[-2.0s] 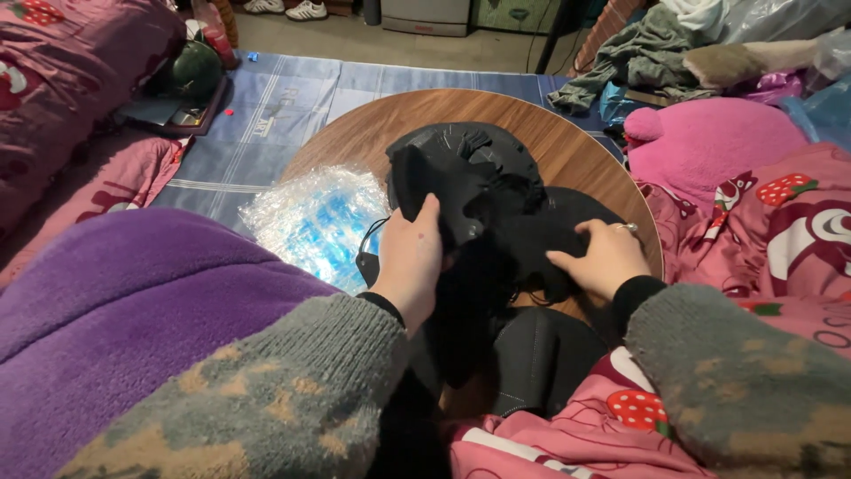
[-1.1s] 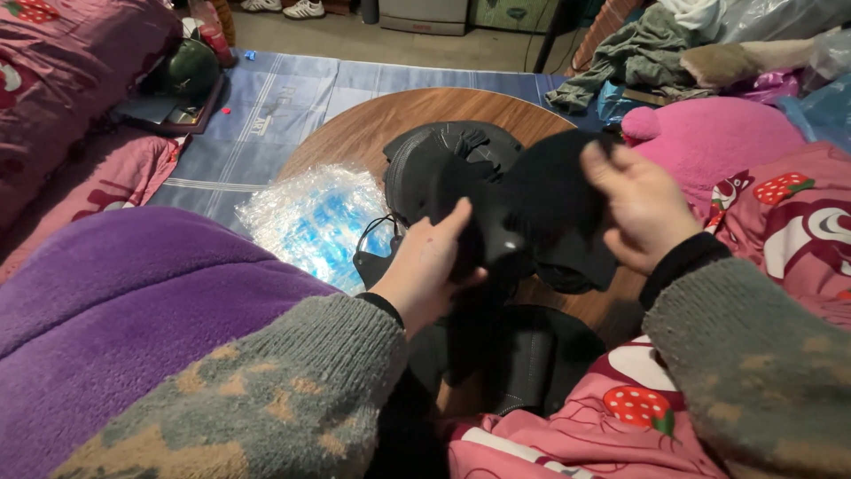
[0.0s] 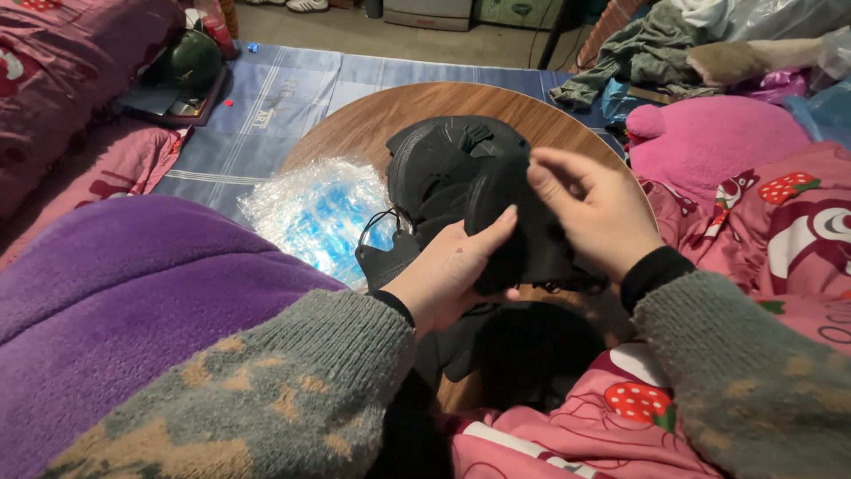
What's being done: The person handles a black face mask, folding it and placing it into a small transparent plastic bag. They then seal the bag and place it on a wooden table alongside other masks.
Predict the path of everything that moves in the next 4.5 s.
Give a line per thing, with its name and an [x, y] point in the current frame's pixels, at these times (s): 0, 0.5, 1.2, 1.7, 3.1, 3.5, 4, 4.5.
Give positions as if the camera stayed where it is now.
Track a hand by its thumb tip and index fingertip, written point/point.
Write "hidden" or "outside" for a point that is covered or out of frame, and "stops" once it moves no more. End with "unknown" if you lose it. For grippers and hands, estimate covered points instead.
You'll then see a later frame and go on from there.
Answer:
stack of black face masks: [519, 224] [508, 238] [477, 196] [436, 182] [439, 184] [446, 189] [457, 193] [453, 189]
left hand: [525, 203]/[525, 226] [531, 233]/[515, 257] [450, 162]/[453, 192] [412, 143]/[425, 180] [423, 156]/[435, 189] [423, 156]/[435, 191] [436, 170]/[443, 204] [427, 165]/[436, 196]
right hand: [530, 166]/[532, 154] [498, 201]/[493, 184] [523, 215]/[526, 195] [494, 272]/[523, 236] [481, 272]/[492, 229] [473, 273]/[486, 244] [479, 253]/[478, 244] [480, 272]/[492, 237]

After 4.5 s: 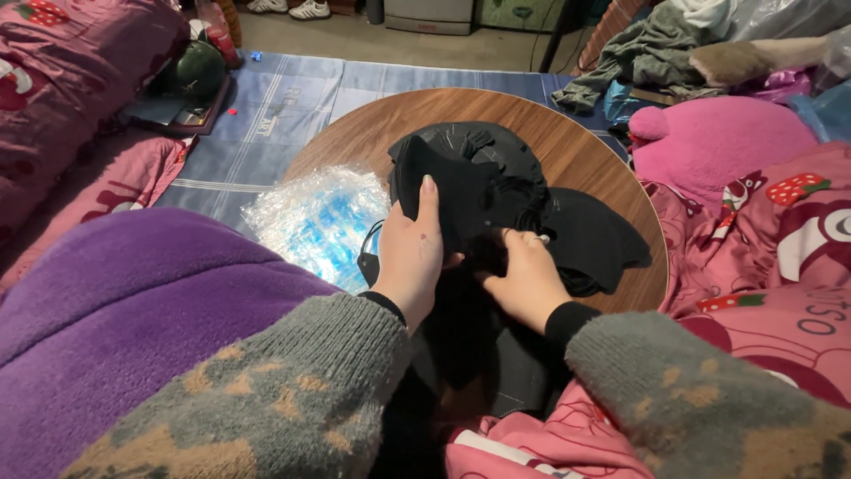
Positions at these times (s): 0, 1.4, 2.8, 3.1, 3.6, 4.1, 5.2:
stack of black face masks: [452, 197] [513, 230] [505, 232] [512, 234] [509, 249] [520, 233] [527, 213]
left hand: [425, 174]/[435, 203] [460, 163]/[515, 207] [534, 238]/[516, 249] [541, 249]/[520, 255] [511, 259]/[511, 252] [516, 237]/[510, 244] [504, 228]/[462, 224]
right hand: [482, 277]/[493, 242] [509, 176]/[511, 167] [487, 192]/[488, 179] [510, 189]/[504, 167] [500, 194]/[494, 185] [543, 150]/[505, 168] [518, 187]/[524, 184]

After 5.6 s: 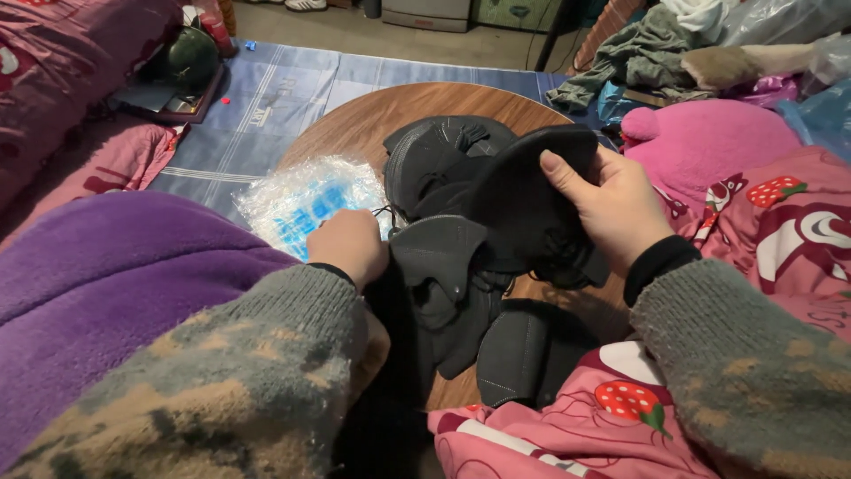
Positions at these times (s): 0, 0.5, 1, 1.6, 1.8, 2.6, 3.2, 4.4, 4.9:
stack of black face masks: [528, 197] [527, 201] [519, 205] [512, 213] [510, 214] [516, 223] [521, 223] [528, 231] [529, 225]
small transparent plastic bag: hidden hidden hidden hidden hidden [482, 164] [483, 169] [468, 181] [473, 171]
left hand: [389, 245]/[365, 250] [378, 251]/[358, 258] [345, 251]/[325, 247] [363, 256]/[349, 260] [354, 250]/[351, 257] [487, 235]/[498, 199] [492, 227]/[500, 185] [423, 164]/[418, 136] [424, 157]/[430, 124]
right hand: [538, 147]/[542, 157] [531, 150]/[536, 161] [524, 162]/[531, 170] [513, 175]/[516, 184] [510, 176]/[514, 187] [525, 164]/[503, 182] [520, 170]/[503, 195] [512, 176]/[514, 199] [522, 168]/[522, 192]

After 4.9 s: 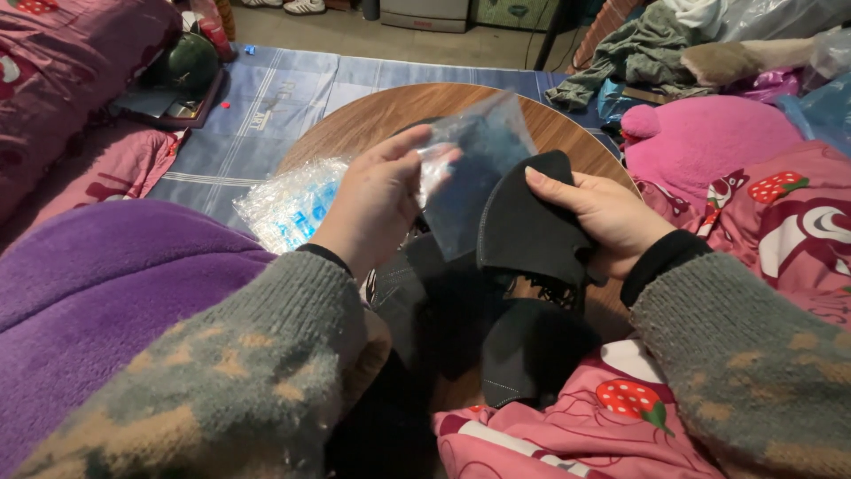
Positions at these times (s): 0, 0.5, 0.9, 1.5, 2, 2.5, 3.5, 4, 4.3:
stack of black face masks: [529, 226] [532, 225] [543, 226] [545, 230] [552, 235] [552, 223] [510, 255] [511, 279] [511, 277]
small transparent plastic bag: [472, 173] [475, 175] [477, 182] [457, 194] [463, 192] [437, 148] [509, 163] [524, 195] [527, 192]
left hand: [423, 160]/[429, 127] [416, 159]/[415, 129] [422, 163]/[426, 140] [383, 138]/[393, 146] [420, 134]/[439, 146] [393, 112]/[411, 103] [476, 165]/[490, 156] [504, 209]/[520, 202] [502, 208]/[517, 196]
right hand: [521, 169]/[521, 193] [519, 169]/[523, 194] [527, 170]/[535, 193] [525, 176]/[533, 195] [528, 188]/[536, 203] [536, 176]/[549, 187] [471, 236]/[481, 239] [471, 257]/[486, 256] [462, 262]/[478, 258]

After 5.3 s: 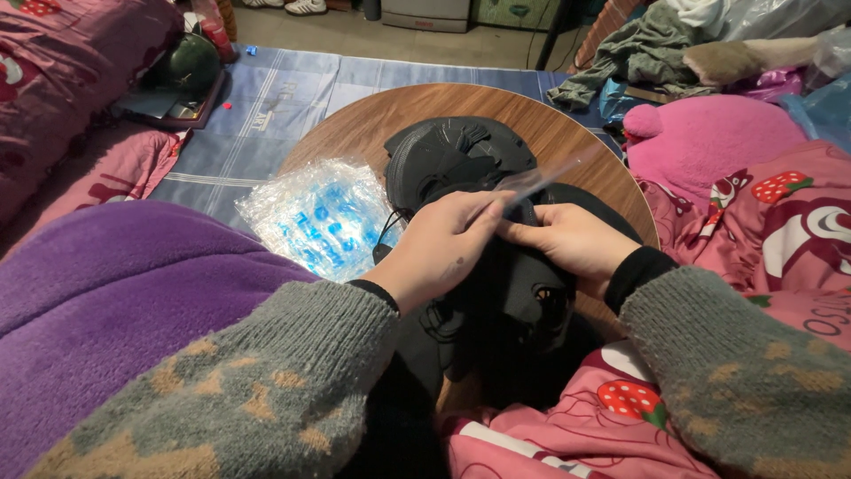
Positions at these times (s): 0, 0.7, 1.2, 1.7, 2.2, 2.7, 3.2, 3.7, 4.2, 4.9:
stack of black face masks: [521, 273] [520, 274] [518, 282] [517, 276] [518, 269] [509, 242] [509, 242] [526, 209] [519, 241] [506, 244]
small transparent plastic bag: [535, 181] [540, 183] [543, 197] [533, 190] [507, 174] [482, 152] [489, 160] [464, 162] [509, 151] [500, 146]
left hand: [499, 198]/[519, 183] [501, 204]/[521, 190] [507, 217]/[525, 204] [501, 211]/[518, 205] [473, 194]/[492, 189] [452, 172]/[480, 173] [453, 183]/[478, 188] [443, 159]/[464, 158] [482, 178]/[498, 175] [462, 155]/[487, 158]
right hand: [488, 226]/[496, 239] [481, 229]/[490, 240] [489, 236]/[496, 242] [498, 229]/[504, 233] [494, 210]/[490, 227] [512, 172]/[505, 179] [507, 169]/[513, 179] [532, 160]/[523, 157] [507, 220]/[488, 181] [501, 229]/[487, 185]

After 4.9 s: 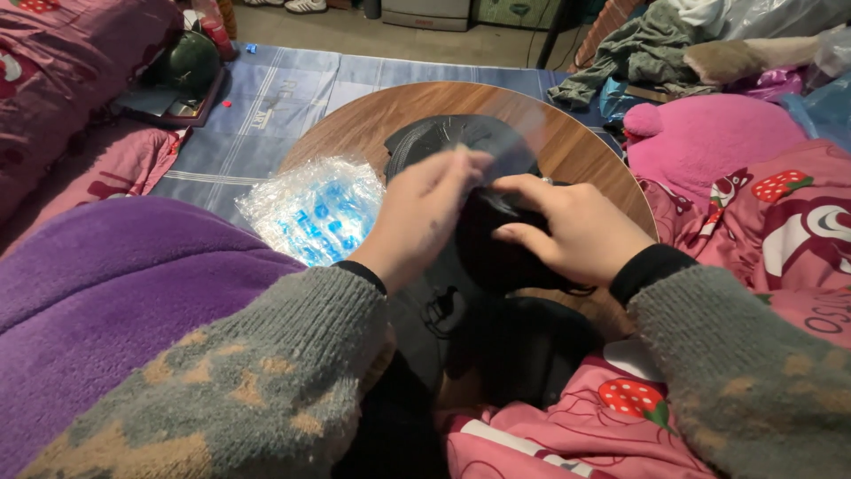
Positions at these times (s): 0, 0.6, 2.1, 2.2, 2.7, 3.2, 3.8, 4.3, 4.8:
stack of black face masks: [508, 242] [506, 241] [511, 212] [511, 211] [513, 190] [511, 217] [475, 159] [545, 168] [517, 214]
small transparent plastic bag: [503, 144] [523, 169] [449, 154] [458, 150] [519, 193] [525, 213] [485, 152] [551, 152] [513, 201]
left hand: [465, 152]/[490, 156] [484, 155]/[500, 179] [483, 174]/[487, 151] [489, 176]/[497, 148] [587, 269]/[609, 235] [481, 155]/[460, 166] [415, 124]/[440, 135] [458, 128]/[487, 150] [500, 158]/[501, 178]
right hand: [503, 227]/[489, 183] [495, 242]/[484, 195] [500, 163]/[486, 172] [498, 178]/[490, 184] [532, 188]/[543, 156] [495, 214]/[510, 218] [544, 199]/[537, 191] [608, 106]/[558, 120] [579, 127]/[538, 154]

